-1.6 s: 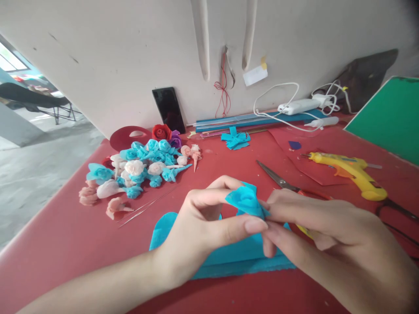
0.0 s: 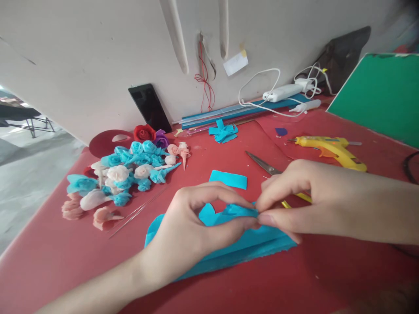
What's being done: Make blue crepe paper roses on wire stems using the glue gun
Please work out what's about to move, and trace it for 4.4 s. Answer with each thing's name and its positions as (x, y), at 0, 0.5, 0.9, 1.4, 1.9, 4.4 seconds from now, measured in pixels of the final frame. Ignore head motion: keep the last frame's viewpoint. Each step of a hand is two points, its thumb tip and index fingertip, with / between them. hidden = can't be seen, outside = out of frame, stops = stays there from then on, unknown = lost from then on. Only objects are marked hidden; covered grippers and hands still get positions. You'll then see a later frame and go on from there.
blue crepe paper rose: (237, 212) (237, 209) (239, 210) (238, 208) (226, 191) (218, 186)
yellow hot glue gun: (335, 148) (335, 148) (335, 148) (335, 148) (335, 148) (301, 164)
left hand: (253, 221)/(253, 217) (252, 215)/(252, 212) (252, 218)/(249, 212) (250, 215)/(249, 212) (237, 195)/(234, 196) (228, 187)/(226, 189)
right hand: (259, 216)/(279, 241) (259, 214)/(287, 233) (264, 214)/(299, 220) (260, 216)/(296, 227) (284, 141)/(280, 151) (282, 191)/(293, 186)

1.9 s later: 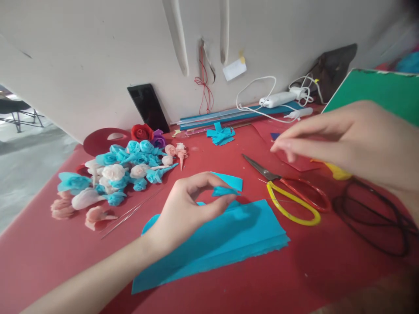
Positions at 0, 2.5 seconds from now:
blue crepe paper rose: (223, 192) (215, 187)
yellow hot glue gun: (335, 168) (299, 167)
left hand: (233, 196)/(230, 197) (224, 188)/(222, 191)
right hand: (278, 146)/(274, 155) (276, 193)/(286, 188)

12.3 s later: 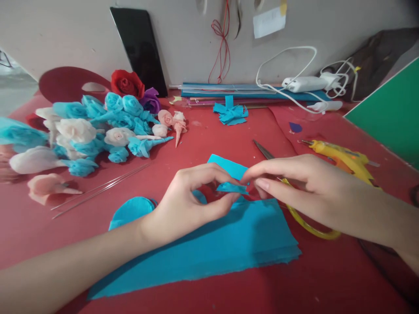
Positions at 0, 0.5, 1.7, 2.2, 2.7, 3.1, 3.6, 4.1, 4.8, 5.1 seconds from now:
right hand: (256, 181)/(239, 182) (260, 166)/(259, 176) (247, 181)/(242, 190) (250, 188)/(248, 198) (257, 191)/(251, 200) (261, 175)/(257, 173) (246, 188)/(277, 185) (250, 180)/(247, 172) (268, 153)/(275, 166) (262, 164)/(267, 170)

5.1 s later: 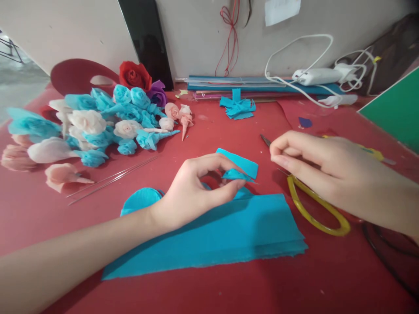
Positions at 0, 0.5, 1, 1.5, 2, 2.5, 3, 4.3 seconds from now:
blue crepe paper rose: (234, 176) (234, 176) (233, 172) (229, 168) (224, 161) (224, 161) (224, 162) (228, 167)
left hand: (243, 182)/(245, 180) (243, 182)/(244, 182) (246, 178)/(242, 176) (243, 172)/(238, 173) (237, 164)/(235, 164) (237, 165)/(233, 165) (238, 168)/(238, 171) (240, 171)/(240, 174)
right hand: (271, 157)/(276, 164) (246, 181)/(255, 197) (264, 179)/(268, 192) (286, 178)/(290, 187) (344, 164)/(347, 160) (321, 124)/(329, 123) (303, 113)/(300, 119) (307, 107)/(299, 104)

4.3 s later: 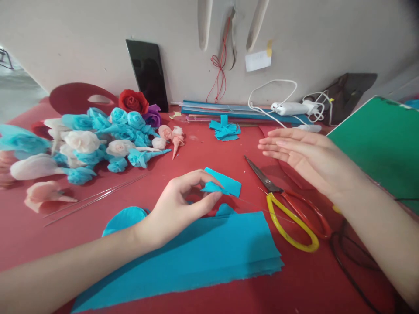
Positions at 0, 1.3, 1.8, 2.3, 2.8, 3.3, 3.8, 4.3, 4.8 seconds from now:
blue crepe paper rose: (212, 188) (219, 200) (219, 196) (225, 212) stops
left hand: (223, 193)/(222, 195) (226, 205)/(228, 204) (226, 203)/(227, 202) (229, 217)/(238, 215) (228, 214)/(234, 214) stops
right hand: (276, 141)/(270, 137) (235, 204)/(242, 207) (263, 156)/(263, 160) (279, 142)/(273, 145) (285, 148)/(284, 131) (308, 135)/(306, 123) (294, 135)/(296, 124) (292, 144)/(304, 125) (291, 149)/(303, 126)

